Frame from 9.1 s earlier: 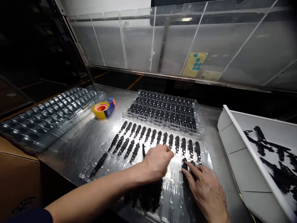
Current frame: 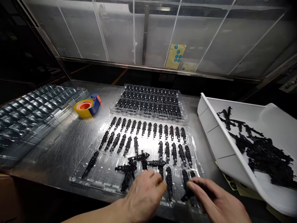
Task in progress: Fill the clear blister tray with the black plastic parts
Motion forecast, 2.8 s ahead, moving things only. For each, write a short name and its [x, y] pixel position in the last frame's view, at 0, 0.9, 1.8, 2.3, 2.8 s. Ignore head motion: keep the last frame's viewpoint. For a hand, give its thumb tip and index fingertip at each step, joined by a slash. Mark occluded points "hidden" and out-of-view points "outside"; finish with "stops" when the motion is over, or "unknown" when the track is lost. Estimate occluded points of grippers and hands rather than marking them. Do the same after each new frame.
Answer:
black plastic part: [189, 193] [191, 181] [195, 184] [195, 183] hidden
black plastic part: [157, 164] [157, 164] [157, 164] [160, 162] [157, 146]
left hand: [165, 194]/[164, 193] [162, 190]/[162, 184] [162, 185]/[163, 185] [151, 160]/[156, 164] [155, 149]/[152, 149]
right hand: [186, 182]/[187, 184] [190, 169]/[185, 158] [196, 190]/[193, 174] unknown

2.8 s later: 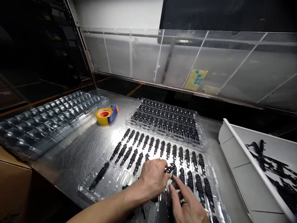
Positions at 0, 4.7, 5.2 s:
black plastic part: [171, 170] [163, 173] [163, 173]
black plastic part: hidden [136, 198] [134, 186]
black plastic part: hidden [139, 185] [130, 173]
left hand: [168, 174]/[165, 173] [133, 191]/[141, 185] [138, 191]/[138, 168]

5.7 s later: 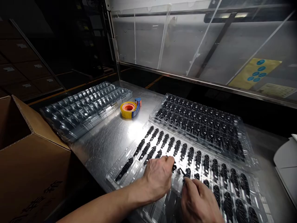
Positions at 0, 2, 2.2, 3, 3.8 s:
black plastic part: hidden [160, 198] [156, 195] [145, 188] [131, 183]
black plastic part: hidden [153, 164] [144, 162] [121, 158] hidden
left hand: [167, 171]/[171, 166] [161, 164]/[157, 169] [162, 173]/[163, 167] [125, 162]/[128, 156] [126, 177]/[132, 178]

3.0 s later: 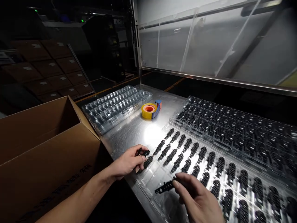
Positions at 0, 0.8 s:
black plastic part: [166, 186] [151, 178]
left hand: [147, 157]/[149, 153] [147, 171]/[153, 174]
right hand: [176, 180]/[176, 178] [154, 173]/[155, 172]

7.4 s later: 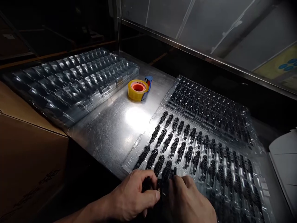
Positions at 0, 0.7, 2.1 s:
black plastic part: [173, 175] [175, 170] [184, 193]
left hand: [160, 194]/[155, 195] [156, 191]/[151, 193] [181, 216]/[182, 201]
right hand: [173, 185]/[172, 188] [175, 171]/[178, 184] [193, 190]/[188, 178]

